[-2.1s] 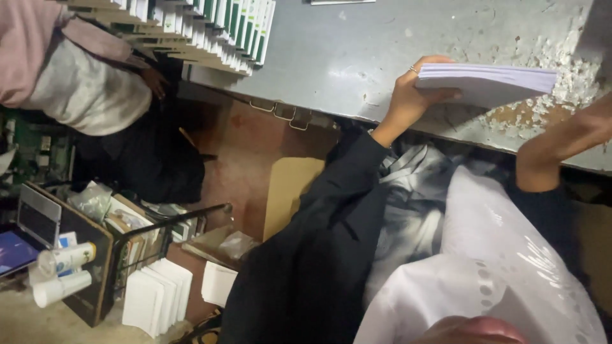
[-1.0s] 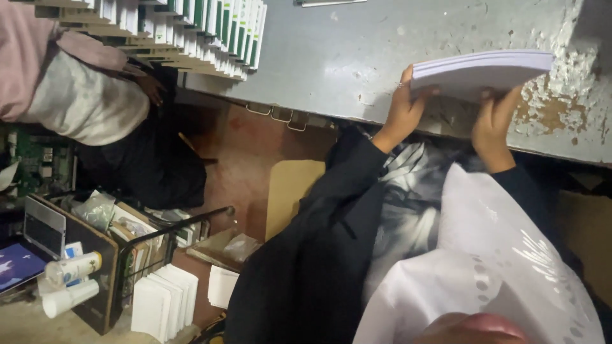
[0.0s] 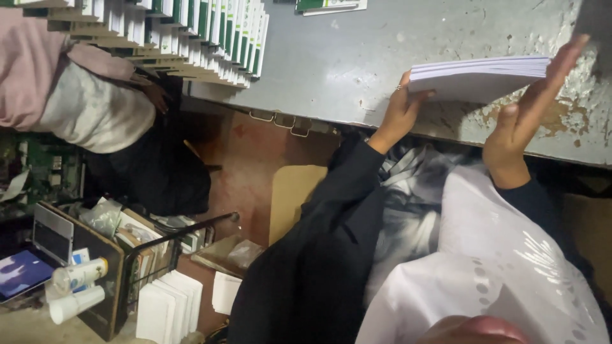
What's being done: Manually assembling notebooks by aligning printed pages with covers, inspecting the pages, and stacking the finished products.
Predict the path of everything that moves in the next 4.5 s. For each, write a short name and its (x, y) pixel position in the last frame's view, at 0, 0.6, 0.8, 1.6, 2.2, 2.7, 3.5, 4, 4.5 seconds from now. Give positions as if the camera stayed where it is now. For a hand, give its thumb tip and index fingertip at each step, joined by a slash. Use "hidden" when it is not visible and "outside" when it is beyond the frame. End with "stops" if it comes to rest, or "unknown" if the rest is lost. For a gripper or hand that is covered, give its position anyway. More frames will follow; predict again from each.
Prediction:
stack of lined punched pages: (478, 78) (483, 76) (486, 73) (312, 77) (304, 69) (307, 66) (299, 65) stops
green and white notebook front cover: hidden hidden hidden hidden hidden hidden outside (495, 94) (446, 101)
left hand: (428, 89)/(431, 73) (425, 91)/(423, 68) (423, 90)/(426, 72) (288, 92)/(290, 84) (279, 84)/(264, 80) (289, 76)/(276, 66) (340, 61)/(333, 41) (424, 101)/(425, 94) (384, 88)/(384, 85)
right hand: (505, 108)/(565, 53) (498, 95)/(495, 98) (498, 94)/(494, 100) (419, 115)/(413, 106) (394, 43)/(394, 39) unknown

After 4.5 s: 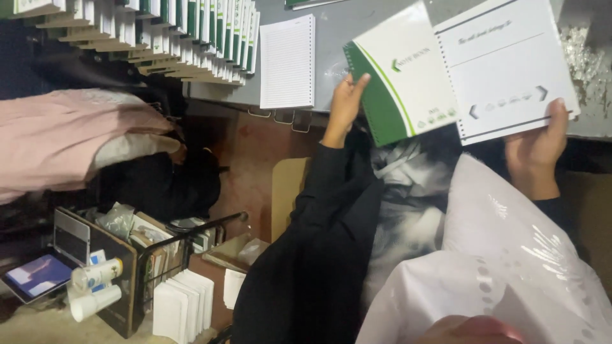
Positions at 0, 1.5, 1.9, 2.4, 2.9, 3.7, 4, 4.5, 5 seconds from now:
green and white notebook front cover: (402, 75) (380, 55) stops
page stack with printed title page: (507, 67) (410, 76) (414, 81) (437, 111) (476, 72) (494, 66) (494, 66) (470, 50) (485, 68)
left hand: (367, 75)/(369, 73) (372, 89)/(413, 89) (381, 82)/(417, 82) (409, 111)/(413, 102) (423, 99)/(421, 77) (441, 80)/(446, 53) (440, 84)/(441, 60) (436, 80)/(422, 105) (439, 102)/(431, 83)
right hand: (556, 102)/(545, 83) (598, 57)/(587, 43) (570, 74)/(588, 72) (461, 120)/(473, 112) (476, 88)/(513, 69) (526, 70)/(531, 34) (510, 67)/(538, 42) (494, 71)/(514, 64) (509, 78)/(536, 65)

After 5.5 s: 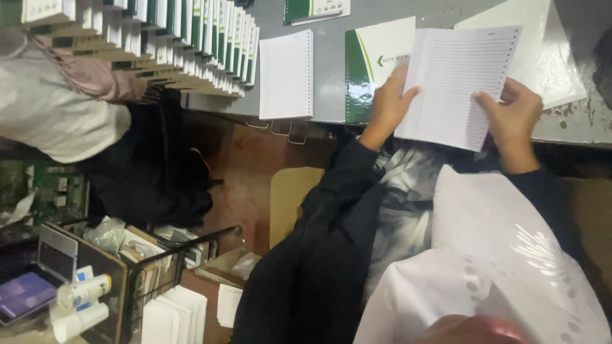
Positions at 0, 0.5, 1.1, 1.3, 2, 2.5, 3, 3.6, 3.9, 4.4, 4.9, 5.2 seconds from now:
page stack with printed title page: (456, 88) (451, 77) (441, 74) (440, 90) (439, 108) stops
left hand: (418, 88)/(406, 61) (456, 83)/(458, 77) (438, 72)/(449, 73) (443, 79)/(449, 74) (447, 89)/(451, 79) (449, 92)/(448, 79) (448, 94)/(448, 80) (448, 97)/(448, 82) stops
right hand: (478, 95)/(489, 77) (469, 74)/(483, 62) (438, 85)/(475, 50) (445, 98)/(479, 66) (456, 125)/(471, 93) (453, 123)/(469, 94) (453, 124)/(469, 92) (451, 123)/(469, 88) (452, 126)/(471, 90) (450, 122)/(467, 88) (444, 100)/(484, 114) (448, 122)/(466, 89)

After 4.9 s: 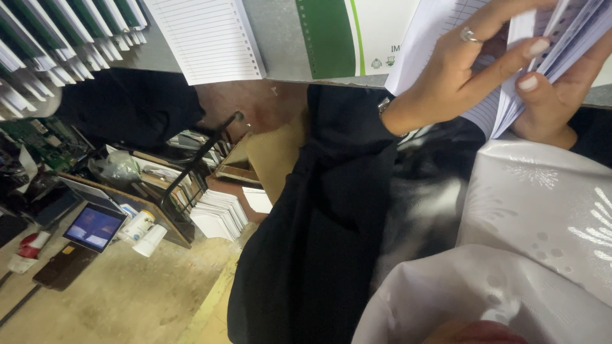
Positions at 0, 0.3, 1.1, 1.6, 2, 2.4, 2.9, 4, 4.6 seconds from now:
page stack with printed title page: (512, 57) (509, 58) (510, 59) (509, 60) (512, 62) (520, 81) (540, 79) (518, 79) (547, 38)
left hand: (535, 49)/(549, 1) (530, 55)/(544, 12) (539, 56)/(548, 13) (535, 57)/(546, 14) (518, 44)/(528, 24) (503, 34)/outside (501, 46)/(475, 3) (168, 24)/(117, 14) (432, 97)/(425, 55)
right hand: (525, 74)/outside (520, 75)/(592, 0) (521, 75)/(606, 0) (522, 74)/(600, 0) (537, 72)/outside (584, 80)/outside (558, 123)/(583, 85) (509, 158)/(487, 166) (519, 118)/(504, 107)

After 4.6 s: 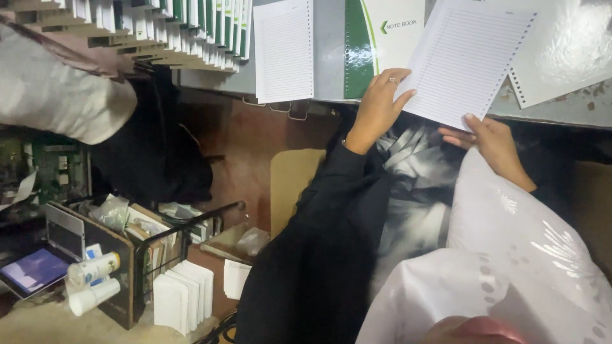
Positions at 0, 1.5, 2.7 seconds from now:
page stack with printed title page: (466, 62) (427, 49) (358, 42)
left hand: (414, 91)/(409, 71) (384, 79)/(371, 65) (331, 64)/(329, 66)
right hand: (466, 115)/(457, 120) (511, 83)/(478, 86) (580, 70)/(559, 59)

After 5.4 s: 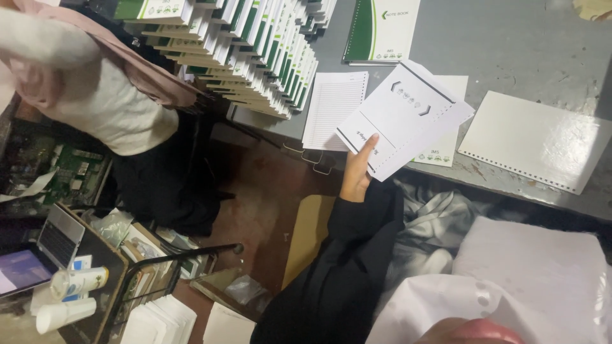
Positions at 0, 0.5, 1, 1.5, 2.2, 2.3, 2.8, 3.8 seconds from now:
page stack with printed title page: (404, 119) (402, 125) (404, 125) (415, 129) (494, 155) (518, 150) (439, 118) (538, 138)
plain white glossy back cover: (534, 140) (534, 140) (520, 137) (525, 128) (596, 124) stops
left hand: (379, 128)/(374, 132) (378, 135)/(369, 137) (378, 143)/(372, 134) (388, 145)/(379, 134) (452, 161)/(444, 152) (473, 155)/(459, 152) (408, 133)/(391, 123) (490, 143)/(486, 128)

